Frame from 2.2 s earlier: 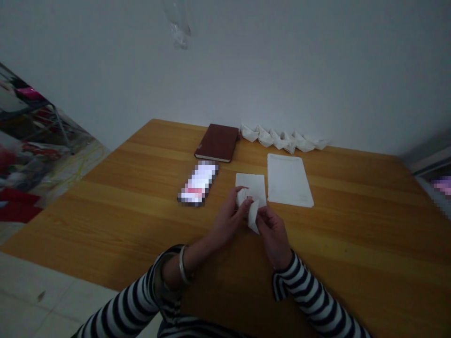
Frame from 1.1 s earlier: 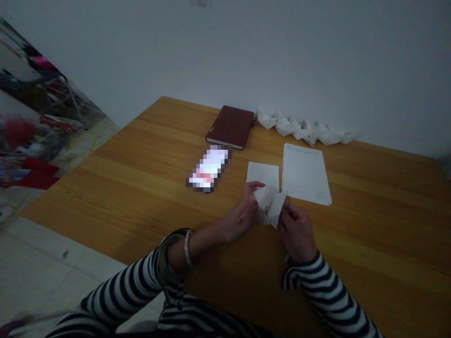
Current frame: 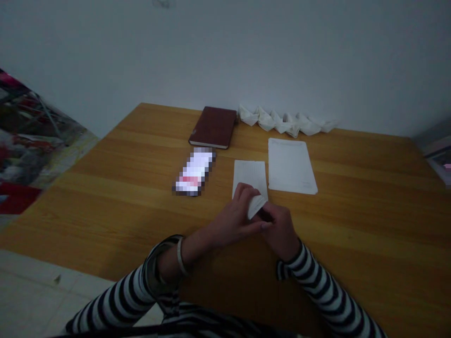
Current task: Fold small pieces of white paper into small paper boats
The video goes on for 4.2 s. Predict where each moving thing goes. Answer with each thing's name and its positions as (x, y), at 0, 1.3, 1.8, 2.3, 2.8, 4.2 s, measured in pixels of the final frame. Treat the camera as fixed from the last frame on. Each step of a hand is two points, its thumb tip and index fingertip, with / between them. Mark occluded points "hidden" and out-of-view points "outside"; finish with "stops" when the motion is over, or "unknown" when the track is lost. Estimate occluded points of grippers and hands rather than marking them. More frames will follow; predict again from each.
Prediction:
white paper boat: (256, 205) (242, 144) (246, 139) (246, 139) (246, 139) (252, 141)
left hand: (270, 226)/(263, 198) (248, 138)/(239, 132) (234, 201)/(248, 188) (233, 197)/(247, 193) (247, 169)/(247, 164) (245, 144)/(249, 136)
right hand: (253, 215)/(257, 224) (261, 199)/(255, 195) (254, 203)/(251, 190) (255, 203)/(250, 192) (257, 199)/(250, 196) (263, 195)/(256, 191)

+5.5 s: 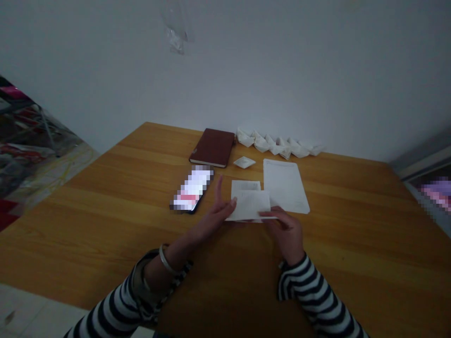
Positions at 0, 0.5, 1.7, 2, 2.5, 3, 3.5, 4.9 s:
left hand: (235, 202)/(238, 187) (244, 205)/(243, 199) (238, 204)/(245, 207) (241, 204)/(245, 211) (239, 204)/(245, 209) (240, 205)/(245, 209) (251, 218)/(249, 221) (243, 207)/(232, 224)
right hand: (263, 219)/(259, 217) (263, 216)/(258, 213) (266, 215)/(271, 209) (268, 214)/(264, 212) (265, 215)/(262, 212) (260, 216)/(254, 210) (261, 216)/(255, 211) (264, 215)/(260, 207)

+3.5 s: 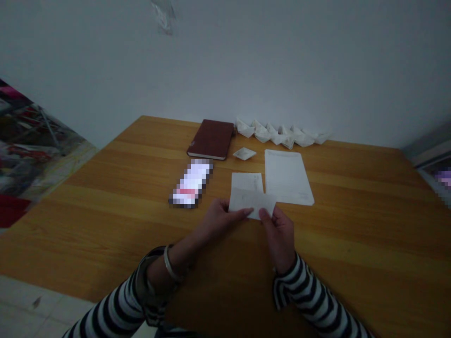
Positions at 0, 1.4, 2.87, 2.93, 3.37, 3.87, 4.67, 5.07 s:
small white paper sheet: (252, 204) (256, 202) (256, 201) (259, 198) (245, 214) (248, 200) (254, 201) (252, 198)
left hand: (252, 211)/(250, 214) (244, 200)/(233, 218) (248, 209)/(249, 221) (245, 207)/(248, 218) (245, 206)/(246, 212) unknown
right hand: (263, 209)/(257, 204) (267, 208)/(262, 200) (270, 205)/(266, 195) (276, 204)/(271, 191) (263, 210)/(265, 188) (263, 211)/(257, 207) (261, 210)/(263, 212) (264, 209)/(264, 211)

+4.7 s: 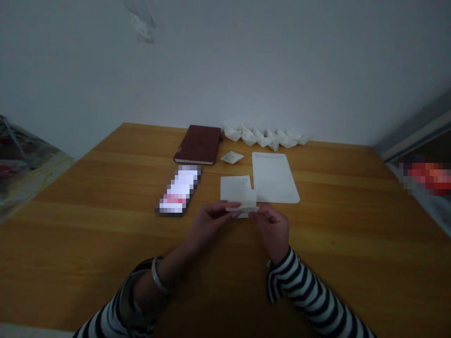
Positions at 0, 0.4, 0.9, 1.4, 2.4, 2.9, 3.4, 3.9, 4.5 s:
small white paper sheet: (242, 205) (241, 201) (244, 203) (244, 207) (245, 210) (244, 210) (243, 211) (238, 219) (240, 218)
left hand: (240, 214)/(240, 209) (240, 212)/(239, 216) (237, 204)/(236, 191) (238, 207)/(243, 207) (237, 206)/(243, 208) (237, 208)/(243, 210) (237, 209)/(242, 210) (234, 213)/(238, 212) (235, 213)/(237, 221)
right hand: (250, 213)/(252, 215) (253, 211)/(253, 214) (253, 211)/(252, 218) (253, 212)/(256, 221) (256, 210)/(256, 223) (255, 210)/(258, 221) (255, 210)/(263, 210) (248, 214)/(256, 210) (252, 213)/(256, 207)

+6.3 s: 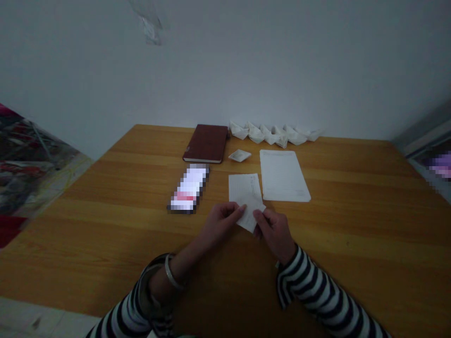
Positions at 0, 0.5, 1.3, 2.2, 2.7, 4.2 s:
small white paper sheet: (249, 214) (244, 217) (242, 209) (249, 222) (249, 220) (245, 222)
left hand: (248, 207)/(243, 222) (243, 203)/(239, 222) (240, 199)/(241, 219) (243, 215)/(247, 206) (243, 216)/(245, 204) (245, 215)/(245, 214)
right hand: (254, 211)/(256, 230) (245, 222)/(249, 231) (247, 217)/(250, 220) (253, 215)/(253, 231) (254, 216)/(254, 231) (253, 215)/(254, 215)

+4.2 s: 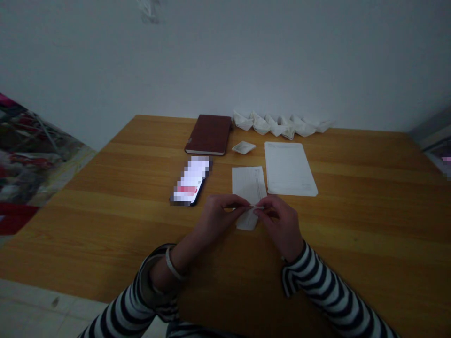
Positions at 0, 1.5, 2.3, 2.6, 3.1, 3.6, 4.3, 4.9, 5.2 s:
small white paper sheet: (249, 216) (249, 215) (246, 215) (242, 211) (246, 210) (247, 210) (257, 209) (253, 207) (253, 203)
left hand: (248, 208)/(249, 207) (254, 207)/(252, 200) (247, 204)/(247, 206) (242, 199)/(241, 200) (242, 201)/(240, 202) (243, 203)/(243, 204) (253, 208)/(253, 202) (247, 197)/(249, 209) (249, 200)/(253, 203)
right hand: (257, 209)/(257, 209) (257, 212)/(261, 217) (253, 210)/(247, 216) (251, 211)/(247, 206) (247, 216)/(243, 217) (247, 217)/(241, 220) (264, 202)/(262, 202) (262, 204)/(261, 195) (252, 212)/(253, 193)

